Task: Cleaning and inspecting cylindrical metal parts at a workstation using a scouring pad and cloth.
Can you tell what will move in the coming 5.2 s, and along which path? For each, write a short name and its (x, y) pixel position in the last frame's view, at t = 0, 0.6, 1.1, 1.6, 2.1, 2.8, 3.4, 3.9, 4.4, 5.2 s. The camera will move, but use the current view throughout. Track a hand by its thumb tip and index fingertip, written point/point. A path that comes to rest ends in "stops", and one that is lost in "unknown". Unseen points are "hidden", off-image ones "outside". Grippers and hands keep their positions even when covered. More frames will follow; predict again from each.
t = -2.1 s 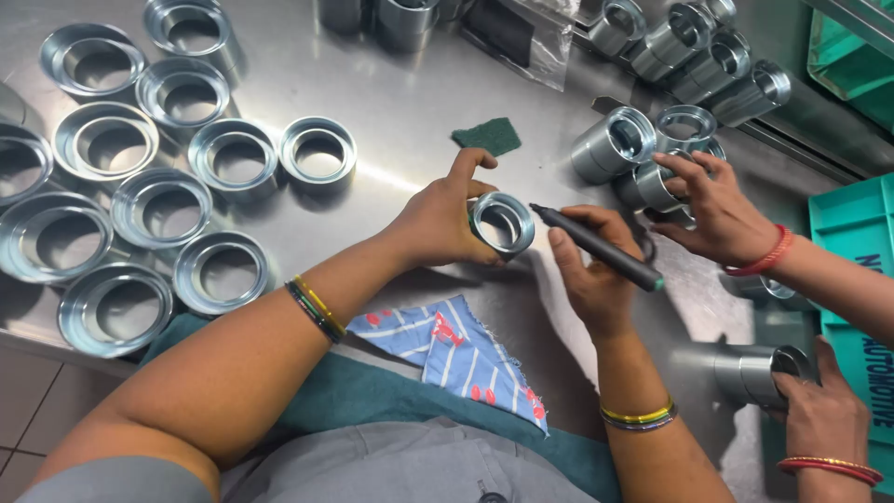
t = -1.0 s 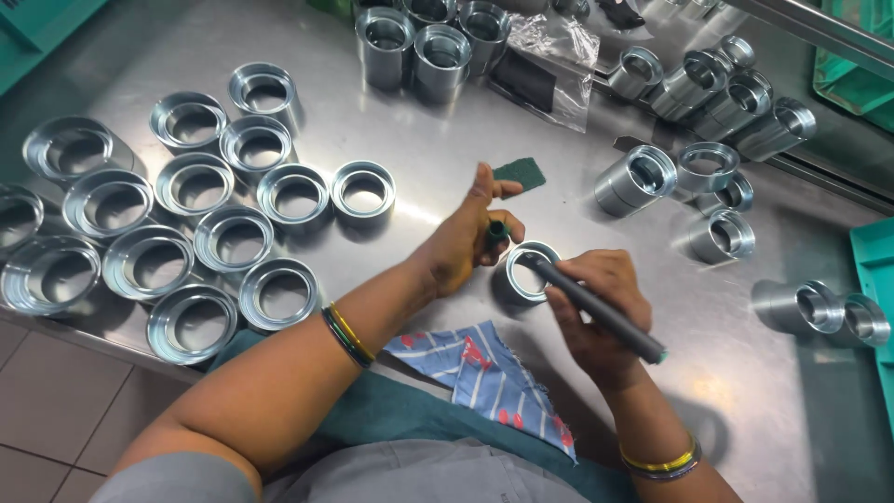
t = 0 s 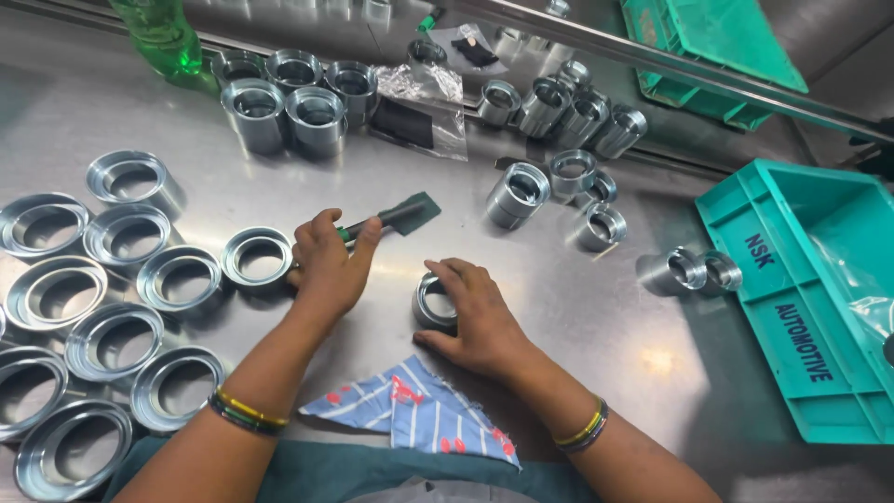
black marker with green cap: (366, 226) (319, 165) stops
shiny metal sleeve: (436, 300) (486, 89) (492, 83) (497, 116) stops
shiny metal sleeve: (258, 260) (258, 260) (258, 260) (281, 246) (411, 249) (441, 284) (443, 293) (446, 290) (436, 284) (424, 292)
left hand: (375, 223)/(339, 216) (402, 263)/(381, 209) (394, 257)/(370, 214) (346, 281)/(310, 275) (419, 282)/(416, 255) (435, 323)/(440, 270) (434, 334)/(449, 275) (436, 333)/(447, 273) (395, 256)/(425, 277) (393, 248)/(440, 259)
right hand: (422, 341)/(429, 262) (475, 104)/(491, 47) (486, 115)/(513, 53) (461, 355)/(451, 327) (467, 289)/(457, 286) (432, 308)/(445, 257) (472, 266)/(439, 275) (473, 266)/(436, 273) (469, 292)/(447, 296) (439, 298)/(441, 252)

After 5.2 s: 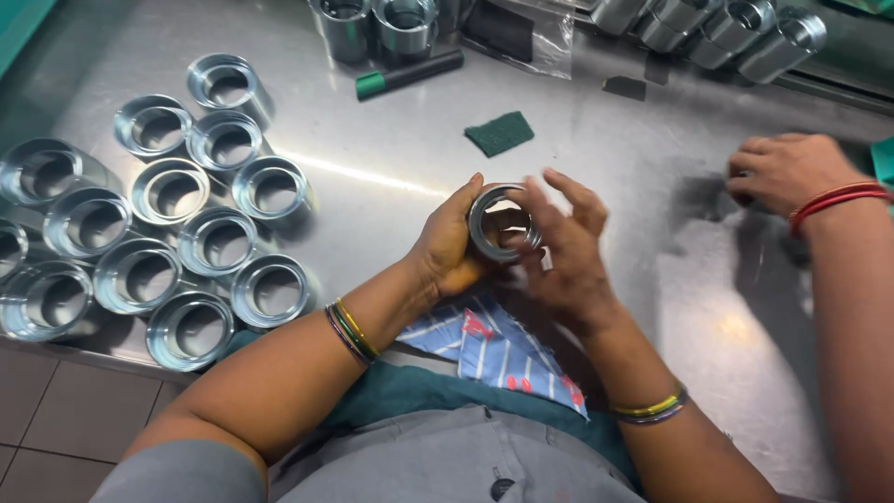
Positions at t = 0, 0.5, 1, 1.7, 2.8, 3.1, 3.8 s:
shiny metal sleeve: (503, 224) (532, 234) (683, 224) stops
shiny metal sleeve: (271, 191) (271, 191) (346, 185) (531, 214) (526, 225) (530, 221) (516, 235)
left hand: (476, 174)/(526, 191) (520, 208)/(516, 204) (445, 205)/(425, 146) (522, 261)/(535, 208) (514, 261)/(536, 208) (521, 264)/(542, 209) (425, 141)/(378, 104)
right hand: (516, 231)/(523, 180) (527, 278)/(516, 265) (602, 224)/(608, 209) (562, 204)/(527, 216) (562, 206)/(512, 214) (565, 203)/(524, 213) (531, 263)/(539, 255)

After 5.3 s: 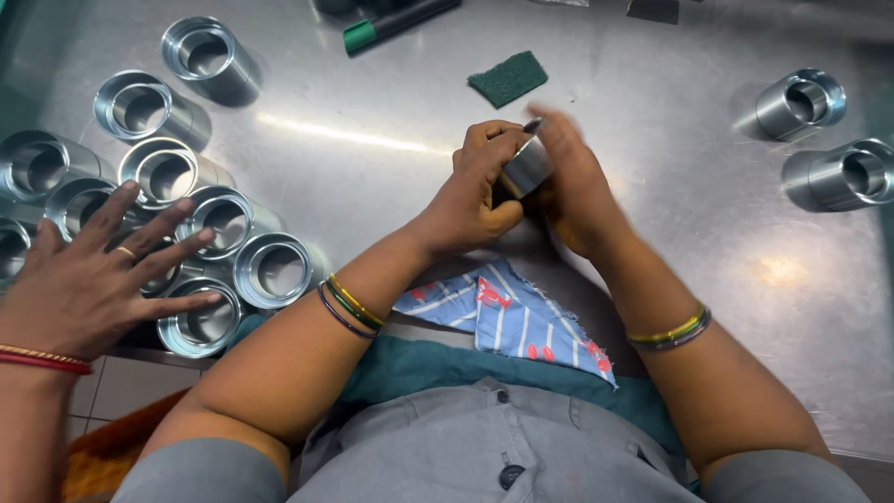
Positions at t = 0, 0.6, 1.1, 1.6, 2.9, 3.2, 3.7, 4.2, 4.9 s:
shiny metal sleeve: (522, 163) (536, 156) (529, 162) (510, 158) hidden (628, 165) (613, 152) (751, 143) (751, 143)
shiny metal sleeve: (219, 224) (219, 224) (219, 224) (219, 224) (347, 162) (378, 148) (421, 129) (559, 142) (552, 159)
left hand: (516, 206)/(529, 133) (515, 206)/(537, 134) (509, 204)/(529, 138) (471, 111)/(499, 144) (468, 145)/(421, 114) (424, 153)/(375, 167) (462, 170)/(444, 147) (541, 188)/(542, 139) (532, 200)/(551, 144)
right hand: (510, 155)/(539, 97) (568, 124)/(536, 106) (518, 165)/(527, 110) (550, 116)/(524, 146) (647, 151)/(667, 131) (614, 169)/(630, 155) (608, 160)/(622, 152) (547, 167)/(595, 94) (590, 116)/(534, 150)

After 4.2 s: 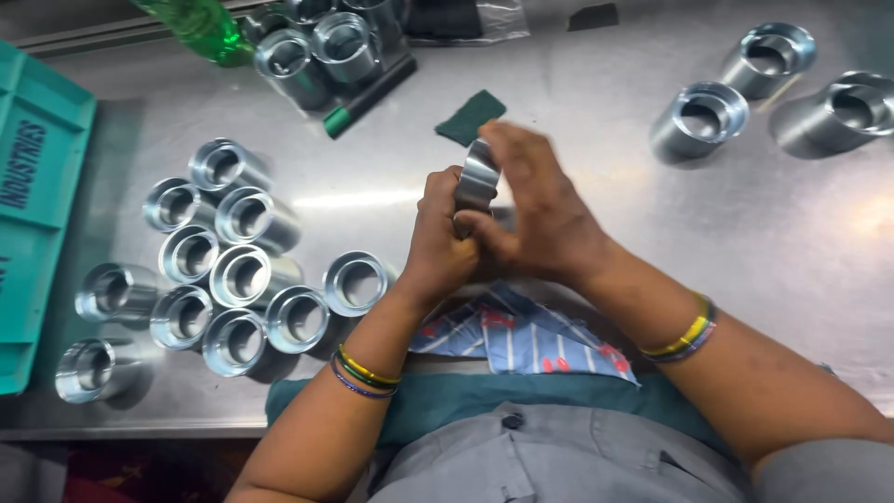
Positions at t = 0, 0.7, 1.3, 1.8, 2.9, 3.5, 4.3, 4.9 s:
blue striped cloth: (520, 340) (520, 340) (504, 343) (435, 165) (548, 133) outside (453, 49) (420, 195)
shiny metal sleeve: (478, 179) (472, 196) (389, 206) (366, 214) (384, 212) (386, 194) (388, 188) (395, 206)
left hand: (487, 220)/(473, 176) (481, 233)/(479, 180) (459, 199)/(447, 183) (455, 200)/(446, 189) (461, 207)/(440, 157) (462, 203)/(450, 161) (463, 202)/(454, 156) (467, 203)/(452, 147)
right hand: (470, 205)/(488, 131) (503, 147)/(471, 188) (485, 364)/(463, 298) (404, 190)/(398, 171) (521, 127)/(529, 98) outside (458, 68)/(441, 39) (470, 204)/(410, 201)

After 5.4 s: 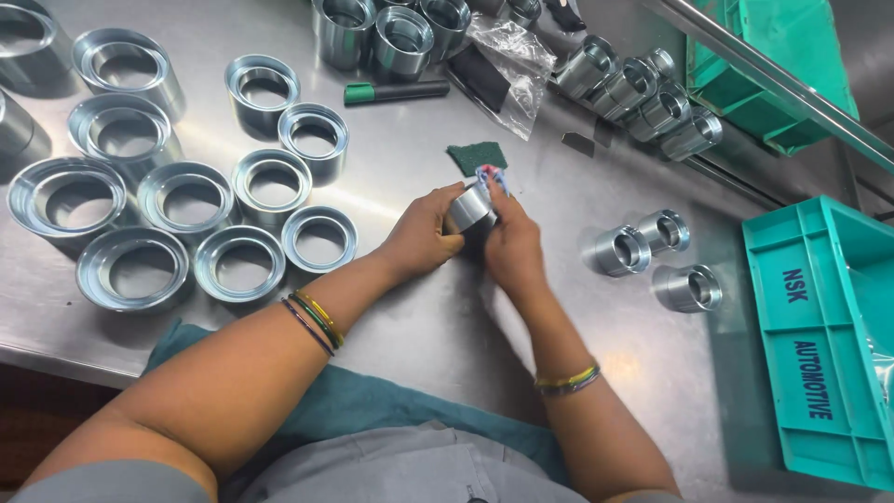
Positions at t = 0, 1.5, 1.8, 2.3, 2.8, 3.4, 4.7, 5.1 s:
blue striped cloth: (490, 177) (565, 223) stops
shiny metal sleeve: (469, 208) (503, 218) (504, 219) (484, 212) (497, 222) (679, 239) (697, 218) (697, 218)
shiny metal sleeve: (313, 138) (313, 138) (313, 138) (313, 138) (313, 138) (407, 159) (481, 179) (479, 184)
left hand: (457, 236)/(466, 185) (475, 262)/(492, 209) (479, 261)/(489, 204) (453, 180)/(466, 196) (450, 191)/(456, 197) (426, 216)/(399, 149) (448, 221)/(468, 172) (443, 225)/(470, 171)
right hand: (502, 226)/(485, 174) (493, 222)/(492, 190) (474, 235)/(497, 187) (516, 217)/(493, 220) (515, 220)/(498, 226) (632, 233)/(650, 222) (501, 174)/(458, 171) (494, 172)/(449, 184)

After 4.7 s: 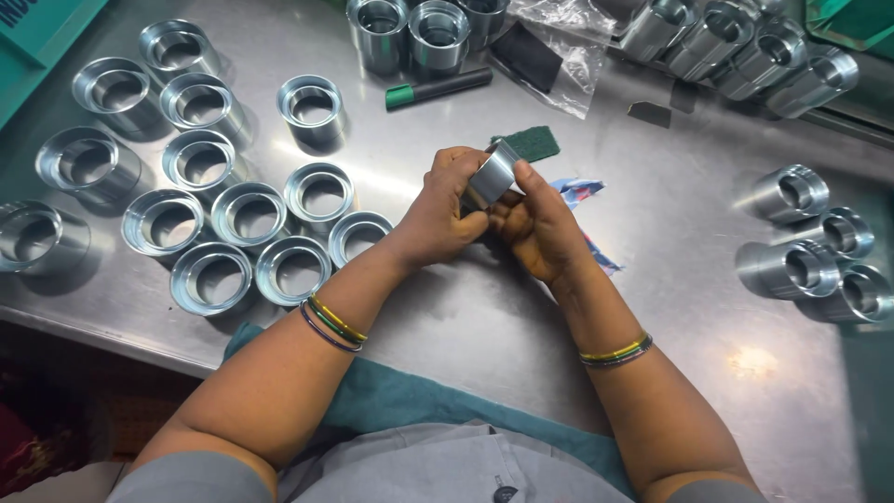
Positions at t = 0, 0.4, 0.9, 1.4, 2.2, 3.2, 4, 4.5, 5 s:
shiny metal sleeve: (493, 173) (499, 177) (500, 174) (499, 171) (489, 208) (729, 189) stops
shiny metal sleeve: (311, 109) (311, 109) (311, 109) (311, 109) (311, 109) (496, 164) (508, 184) (505, 186) (502, 203)
left hand: (479, 218)/(496, 163) (476, 222)/(500, 161) (485, 217)/(496, 160) (489, 215)/(492, 153) (468, 144)/(477, 199) (500, 202)/(493, 167) (496, 228)/(512, 182) (496, 223)/(506, 190) (469, 153)/(498, 191)
right hand: (526, 163)/(488, 163) (526, 160)/(485, 177) (524, 166)/(499, 150) (490, 193)/(502, 142) (471, 225)/(483, 217) (491, 191)/(531, 135) (528, 168)/(507, 156) (506, 181)/(504, 148) (498, 192)/(501, 185)

